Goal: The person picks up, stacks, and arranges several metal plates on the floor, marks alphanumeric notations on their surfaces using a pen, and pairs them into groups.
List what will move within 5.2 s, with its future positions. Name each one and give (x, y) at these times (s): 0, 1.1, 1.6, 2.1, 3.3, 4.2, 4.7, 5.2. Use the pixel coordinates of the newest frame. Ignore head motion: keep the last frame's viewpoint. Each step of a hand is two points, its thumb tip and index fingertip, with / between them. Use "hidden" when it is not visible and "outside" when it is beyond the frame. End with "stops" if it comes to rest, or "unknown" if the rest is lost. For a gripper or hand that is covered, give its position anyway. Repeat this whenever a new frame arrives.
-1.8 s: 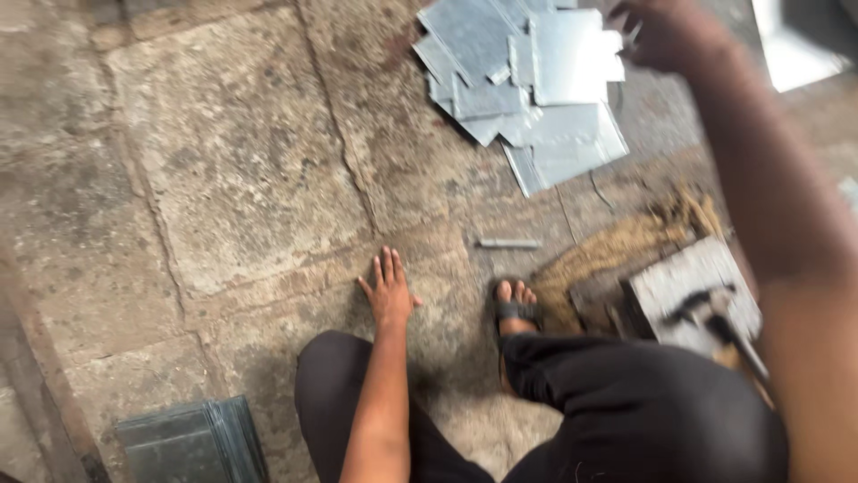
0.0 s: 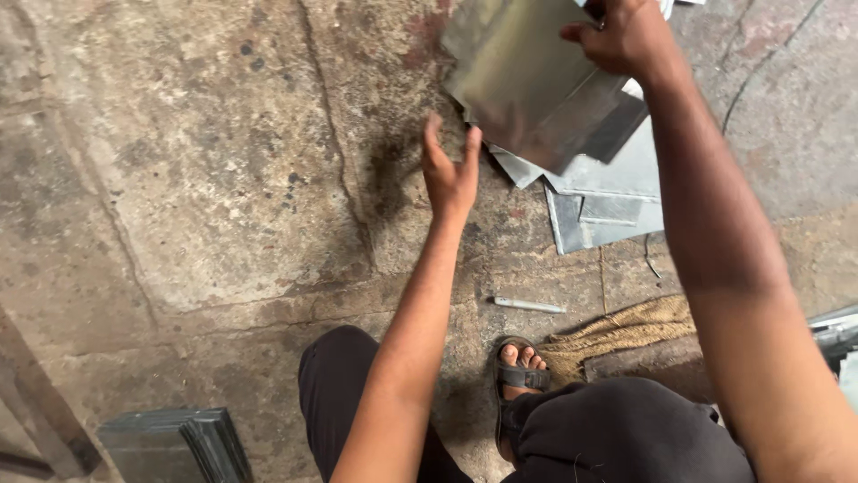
stack of notched metal plates: hidden (400, 122) (376, 135) (400, 172) (404, 177) (408, 170) stops
notched metal plate: hidden hidden hidden hidden (559, 62) (450, 143) hidden hidden
notched metal plate: hidden (537, 92) (537, 92) (537, 92) (537, 92) (537, 92) (537, 92) (531, 148)
left hand: (478, 130)/(429, 108) (371, 70)/(333, 26) (348, 100)/(317, 53) (364, 160)/(348, 137) (358, 134)/(356, 108) (360, 112)/(367, 90) (374, 112)/(351, 85) (371, 109)/(373, 96)

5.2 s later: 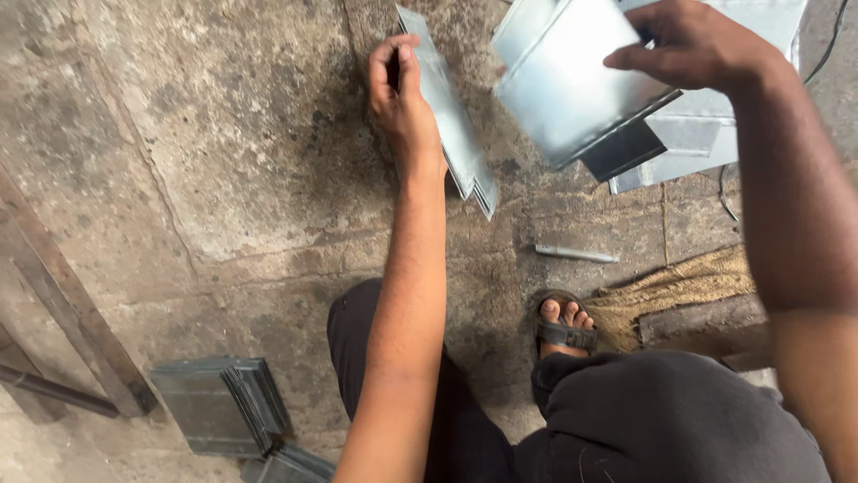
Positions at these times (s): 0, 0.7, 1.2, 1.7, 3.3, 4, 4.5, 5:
stack of notched metal plates: (448, 114) (454, 112) (450, 125) (450, 115) (465, 127) (462, 117) (463, 122) (463, 126)
large rectangular metal plate: (697, 127) (697, 127) (697, 127) (697, 127) (697, 127) (697, 127) (703, 104) (710, 78)
notched metal plate: (731, 65) (731, 65) (731, 65) (701, 63) hidden hidden hidden hidden
left hand: (404, 53)/(406, 39) (421, 53)/(414, 35) (409, 64)/(406, 42) (415, 64)/(406, 44) (426, 64)/(426, 42) (434, 59)/(419, 32) (431, 82)/(395, 67) (425, 76)/(388, 48)

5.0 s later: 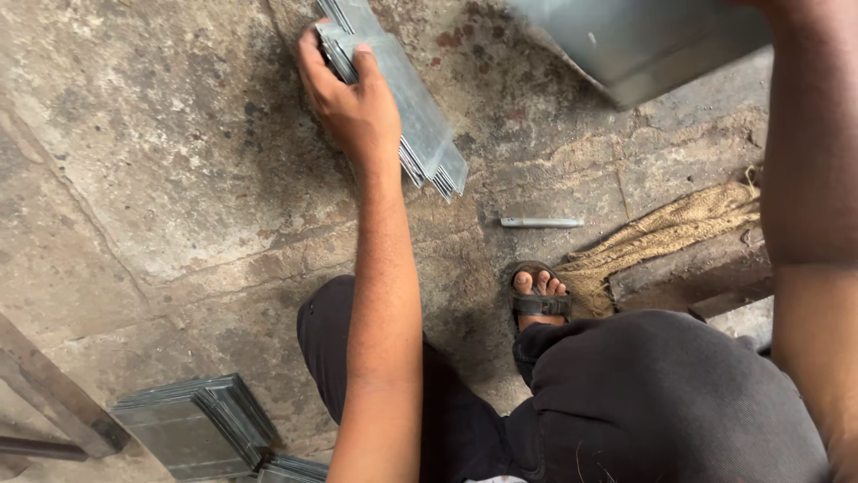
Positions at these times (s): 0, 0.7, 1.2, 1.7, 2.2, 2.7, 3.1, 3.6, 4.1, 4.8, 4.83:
stack of notched metal plates: (406, 105) (397, 105) (364, 124) (373, 130) (370, 133) (258, 193) (251, 297) (351, 324) (344, 313) (350, 305) (350, 307)
large rectangular metal plate: (643, 27) (519, 39) (457, 62) (444, 84) (451, 85) (483, 47) (382, 108) (158, 271) outside outside outside
left hand: (358, 55)/(312, 27) (366, 52)/(295, 51) (328, 119)/(298, 112) (335, 113)/(278, 121) (339, 116)/(278, 123) (246, 205)/(184, 223) (235, 301)/(196, 325) (318, 325)/(300, 336) (312, 316)/(307, 319) (325, 313)/(323, 314) (324, 315)/(323, 316)
right hand: (621, 36)/(632, 2) outside (483, 37)/(469, 8) (472, 56)/(454, 24) (474, 51)/(459, 1) (530, 22)/outside (413, 61)/(407, 44) (158, 168)/(123, 145) outside (180, 438)/(165, 456) (182, 437)/(167, 457)

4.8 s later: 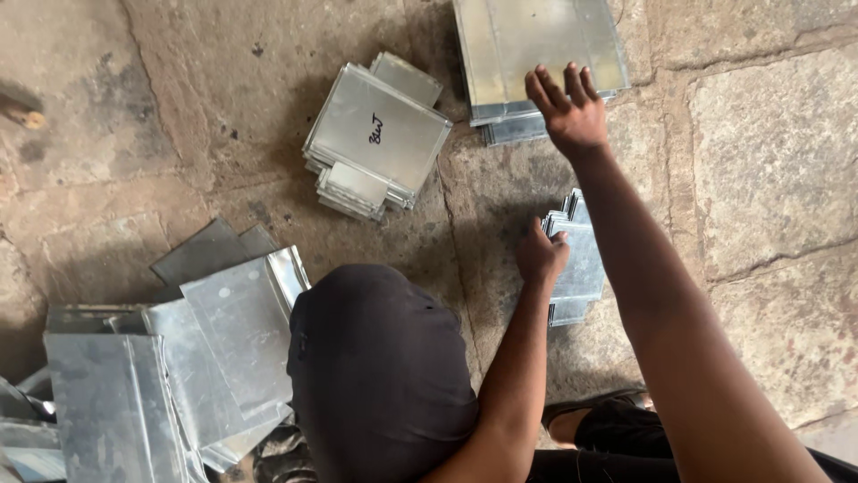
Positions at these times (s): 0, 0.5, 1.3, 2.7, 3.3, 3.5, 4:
stack of notched metal plates: (574, 259) (574, 260) (569, 258) hidden (532, 255) stops
large rectangular metal plate: (539, 38) (536, 52) (525, 95) (525, 95) (525, 95) hidden hidden
gray marker pen: (677, 412) (677, 412) (677, 412) (677, 412) (677, 412) (656, 401) (621, 287)
right hand: (533, 79)/(514, 52) (528, 110)/(533, 79) (570, 131)/(571, 91) (601, 308)/(603, 286) (654, 375)/(664, 374) (630, 370)/(638, 371) (587, 264)/(591, 255)

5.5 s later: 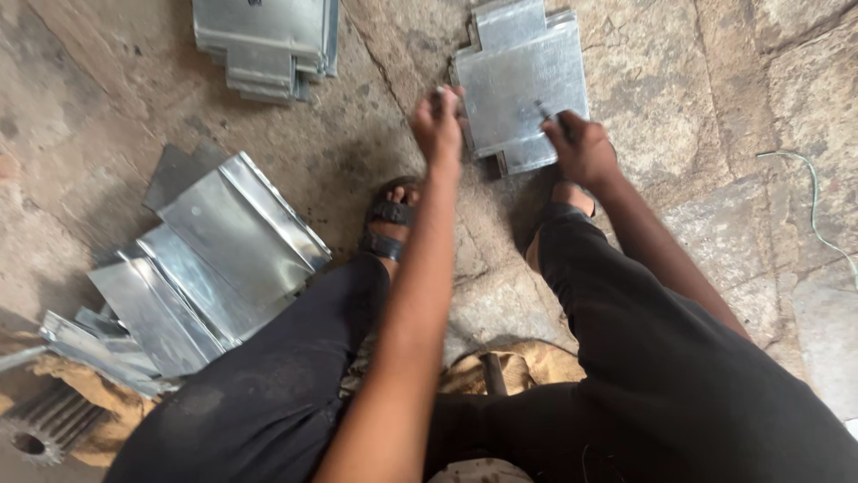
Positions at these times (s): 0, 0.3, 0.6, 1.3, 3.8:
gray marker pen: (552, 121) (596, 115) (632, 88) (548, 102) (699, 65)
notched metal plate with lettering: (521, 82) (521, 82) (521, 82) (521, 82) (661, 60)
left hand: (450, 87)/(454, 89) (442, 111)/(428, 98) (485, 129)/(458, 110) (494, 139)/(472, 132) (484, 98)/(458, 99)
right hand: (537, 116)/(544, 114) (607, 80)/(587, 69) (600, 48)/(599, 50) (520, 91)/(526, 80) (661, 20)/(622, 33)

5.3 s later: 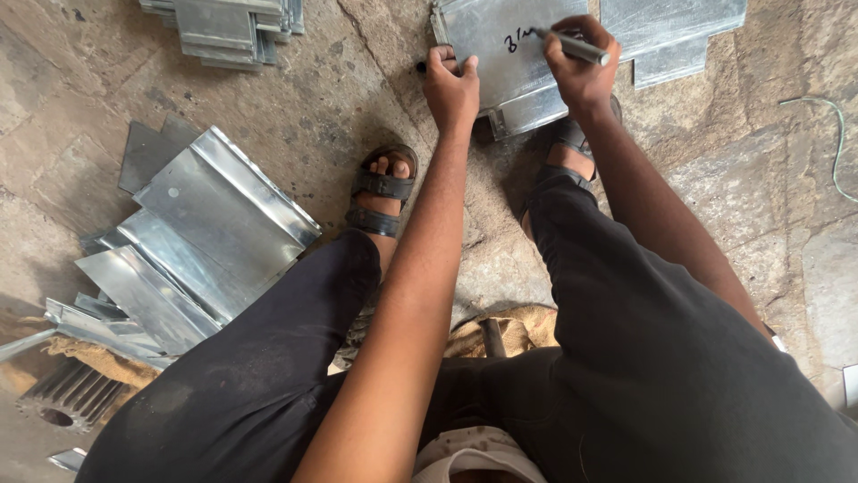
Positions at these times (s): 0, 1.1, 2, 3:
gray marker pen: (572, 46) (718, 14) (731, 27) (555, 67)
notched metal plate with lettering: (512, 43) (593, 23) (651, 10) (666, 31)
left hand: (475, 51)/(454, 44) (525, 16)/outside (467, 34)/outside (471, 37)/outside
right hand: (543, 29)/(547, 19) outside outside (534, 53)/(535, 41)

